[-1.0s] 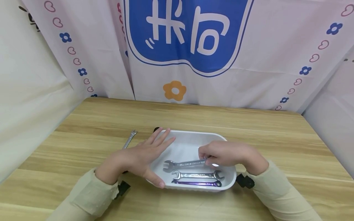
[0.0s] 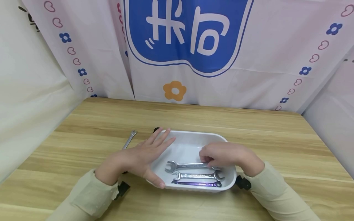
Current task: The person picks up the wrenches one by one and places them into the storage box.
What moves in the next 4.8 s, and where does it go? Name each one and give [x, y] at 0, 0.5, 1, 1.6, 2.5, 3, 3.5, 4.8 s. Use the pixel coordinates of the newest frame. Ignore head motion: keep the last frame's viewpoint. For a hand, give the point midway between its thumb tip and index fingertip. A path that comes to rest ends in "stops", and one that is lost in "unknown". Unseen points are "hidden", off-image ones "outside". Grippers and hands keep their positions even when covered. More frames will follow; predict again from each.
right hand: [204, 165] [203, 166] [200, 165] [204, 153] [224, 136] [230, 146] [231, 152] [237, 148]

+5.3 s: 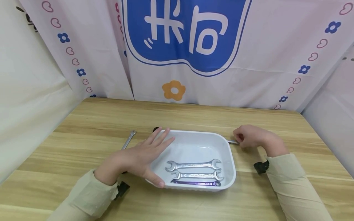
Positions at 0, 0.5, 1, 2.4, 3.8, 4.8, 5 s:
small silver open-end wrench: [233, 142] [234, 140] [237, 136] [216, 136] [196, 158] stops
right hand: [237, 144] [237, 145] [240, 142] [219, 140] [202, 157] stops

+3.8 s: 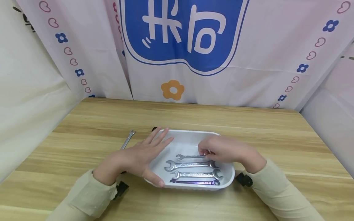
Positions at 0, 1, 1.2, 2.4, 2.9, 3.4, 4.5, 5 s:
right hand: [201, 156] [202, 157] [201, 158] [199, 159] [205, 150] [211, 144] [215, 152] [215, 153]

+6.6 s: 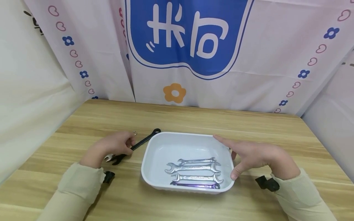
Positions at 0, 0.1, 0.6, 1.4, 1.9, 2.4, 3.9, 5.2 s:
black combination wrench: [137, 145] [137, 146] [136, 148] [131, 137] [134, 125] [151, 127] [185, 152] [181, 155]
left hand: [128, 150] [127, 150] [125, 153] [120, 144] [125, 131] [142, 132] [173, 155] [169, 158]

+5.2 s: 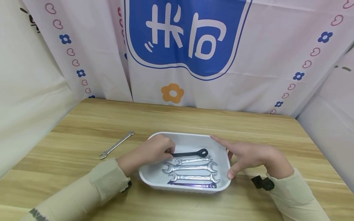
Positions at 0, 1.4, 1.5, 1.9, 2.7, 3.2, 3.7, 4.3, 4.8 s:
small silver open-end wrench: [117, 144] [117, 144] [117, 144] [117, 144] [117, 146] [118, 148] [117, 153] [116, 154] [116, 150]
left hand: [167, 158] [146, 132] [141, 131] [129, 135] [124, 142] [116, 148] [114, 154] [115, 155] [115, 151]

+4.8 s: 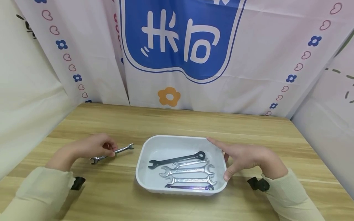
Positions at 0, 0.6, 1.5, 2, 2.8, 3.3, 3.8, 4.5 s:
small silver open-end wrench: [112, 153] [124, 149] [150, 142] [165, 144] [169, 153] [171, 157] stops
left hand: [111, 155] [121, 152] [145, 145] [160, 146] [165, 155] stops

